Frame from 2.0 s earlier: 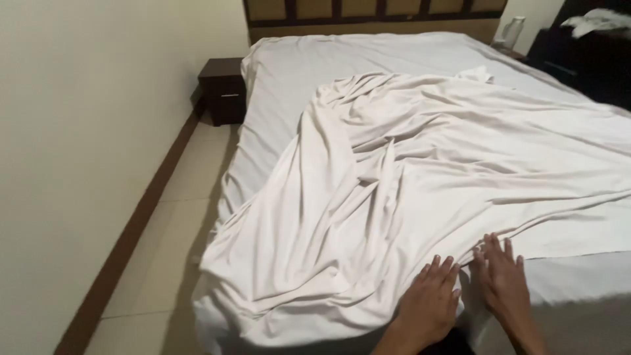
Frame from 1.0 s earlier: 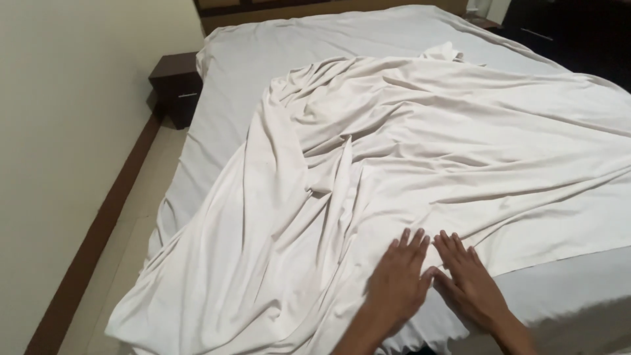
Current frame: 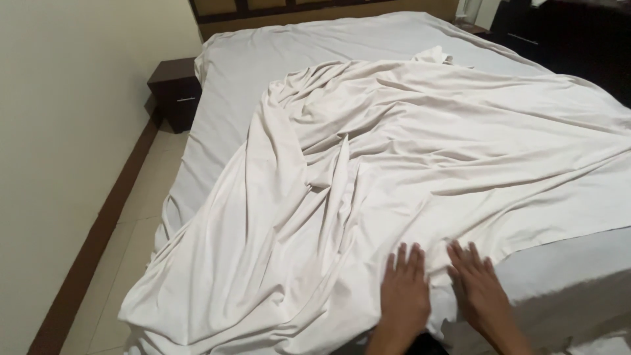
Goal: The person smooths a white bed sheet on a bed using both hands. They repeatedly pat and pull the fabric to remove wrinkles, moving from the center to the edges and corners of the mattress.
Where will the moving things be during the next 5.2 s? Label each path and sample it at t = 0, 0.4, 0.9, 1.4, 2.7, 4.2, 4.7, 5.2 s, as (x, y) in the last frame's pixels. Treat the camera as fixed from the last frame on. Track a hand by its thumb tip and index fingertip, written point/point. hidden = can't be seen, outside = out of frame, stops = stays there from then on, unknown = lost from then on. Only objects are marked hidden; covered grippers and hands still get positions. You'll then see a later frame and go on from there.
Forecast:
off-white flat bed sheet: (370, 182) (379, 196) (378, 185) (379, 190) (410, 189) stops
left hand: (427, 278)/(417, 251) (469, 343)/(463, 315) (391, 250)/(373, 225) (379, 253)/(373, 233) (214, 183)/(201, 166) (117, 86)/(109, 78) (150, 54)/(143, 47) (209, 68)/(205, 61)
right hand: (451, 274)/(452, 248) (529, 347)/(532, 320) (417, 249)/(428, 216) (415, 234)/(414, 220) (335, 165)/(343, 141) (234, 62)/(250, 50) (268, 41)/(283, 32) (273, 54)/(286, 47)

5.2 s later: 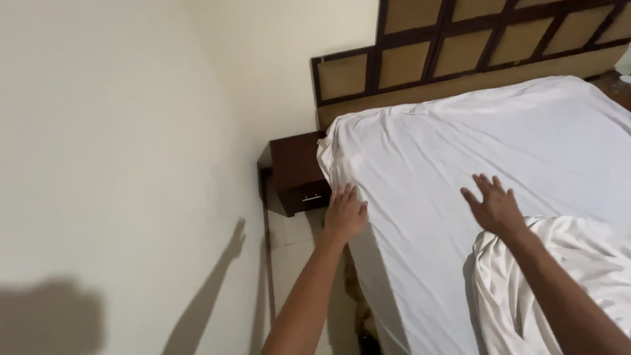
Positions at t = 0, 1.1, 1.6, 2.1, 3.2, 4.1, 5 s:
off-white flat bed sheet: (562, 281) (555, 250) (564, 250) (499, 224) (483, 239) (462, 242) (438, 208)
left hand: (365, 203)/(353, 187) (476, 239)/(465, 220) (470, 232)/(472, 214) (416, 189)/(414, 177) (388, 206)/(385, 193) (440, 208)/(443, 194) (401, 178)/(403, 168)
right hand: (464, 192)/(476, 174) (495, 239)/(528, 238) (500, 247)/(511, 241) (449, 200)/(454, 187) (421, 220)/(427, 210) (455, 202)/(458, 196) (413, 171)/(416, 167)

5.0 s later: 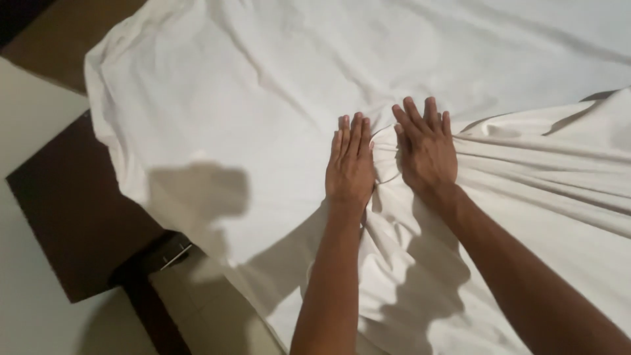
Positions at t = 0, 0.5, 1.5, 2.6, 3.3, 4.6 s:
off-white flat bed sheet: (493, 217) (552, 240) (562, 224) (550, 233) (511, 204) (411, 217)
left hand: (372, 146)/(365, 118) (374, 152)/(359, 129) (479, 166)/(488, 133) (460, 181)/(454, 146) (367, 113)/(383, 84) (271, 147)/(259, 122)
right hand: (397, 130)/(395, 108) (440, 138)/(451, 110) (536, 157)/(543, 128) (483, 176)/(497, 138) (423, 117)/(419, 94) (292, 134)/(282, 116)

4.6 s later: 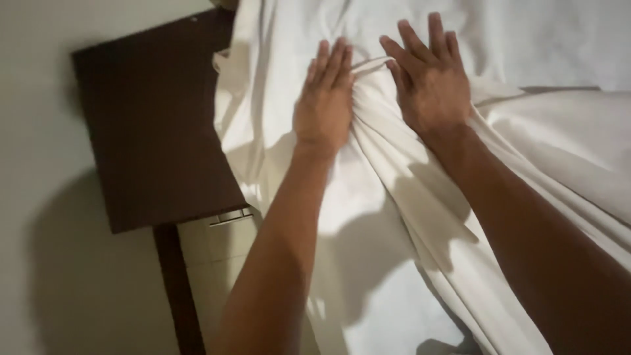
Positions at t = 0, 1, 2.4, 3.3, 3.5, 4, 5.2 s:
off-white flat bed sheet: (503, 197) (563, 225) (581, 191) (524, 240) (530, 243) (535, 242) (586, 256)
left hand: (351, 76)/(346, 43) (443, 168)/(457, 128) (469, 129)/(459, 87) (318, 203)/(310, 169) (297, 203)/(273, 167) (462, 129)/(448, 87) (354, 262)/(346, 230)
right hand: (389, 61)/(383, 36) (480, 186)/(488, 141) (500, 164)/(525, 127) (340, 250)/(337, 215) (341, 255)/(343, 214) (512, 130)/(519, 76) (505, 260)/(526, 223)

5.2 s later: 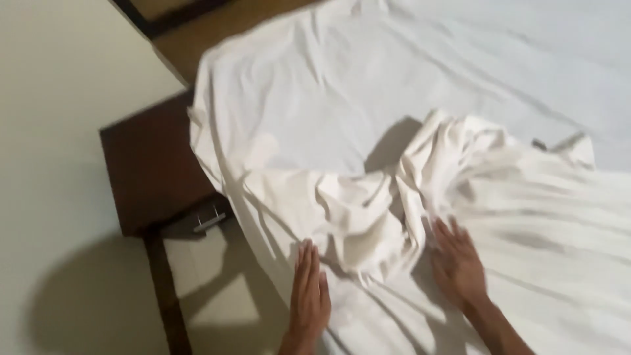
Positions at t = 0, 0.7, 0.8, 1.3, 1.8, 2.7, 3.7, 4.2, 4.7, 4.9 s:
off-white flat bed sheet: (473, 242) (429, 256) (428, 257) (401, 263) (395, 287) (389, 319) (358, 292) (367, 271) (369, 254) (374, 240)
left hand: (326, 275)/(317, 248) (324, 213)/(315, 186) (316, 195)/(308, 169) (341, 155)/(334, 132) (326, 176)/(312, 154) (292, 251)/(287, 234) (314, 255)/(297, 229) (304, 226)/(293, 202) (309, 225)/(299, 203) (307, 215)/(297, 195)
right hand: (433, 259)/(437, 228) (358, 202)/(354, 177) (351, 183)/(347, 160) (368, 145)/(363, 128) (348, 164)/(359, 141) (334, 189)/(332, 170) (327, 238)/(339, 208) (325, 216)/(329, 195) (327, 211)/(330, 189) (329, 201)/(333, 181)

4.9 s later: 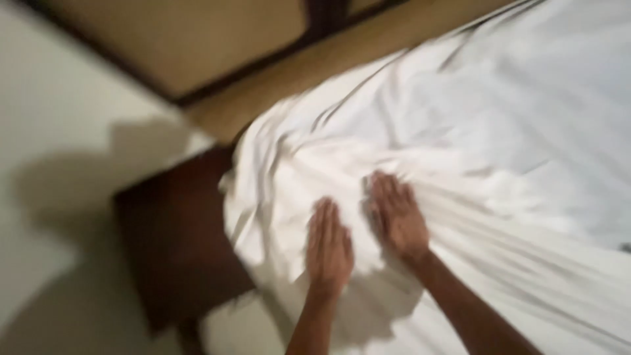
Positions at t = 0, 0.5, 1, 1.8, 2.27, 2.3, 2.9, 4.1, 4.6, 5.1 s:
off-white flat bed sheet: (449, 256) (416, 221) (409, 170) (400, 163) (405, 199) (403, 203) (411, 218) (425, 217) (491, 222) (457, 228)
left hand: (352, 221)/(337, 195) (391, 139)/(385, 113) (396, 40)/(393, 15) (401, 68)/(399, 42) (317, 153)/(293, 123) (316, 158)/(292, 129) (326, 135)/(319, 113) (319, 187)/(310, 162) (451, 224)/(463, 193) (367, 173)/(341, 143)
right hand: (380, 203)/(383, 176) (420, 145)/(430, 124) (450, 25)/(450, 9) (436, 46)/(439, 29) (351, 140)/(357, 98) (344, 151)/(347, 109) (354, 117)/(353, 93) (343, 181)/(338, 156) (479, 205)/(486, 179) (382, 205)/(377, 174)

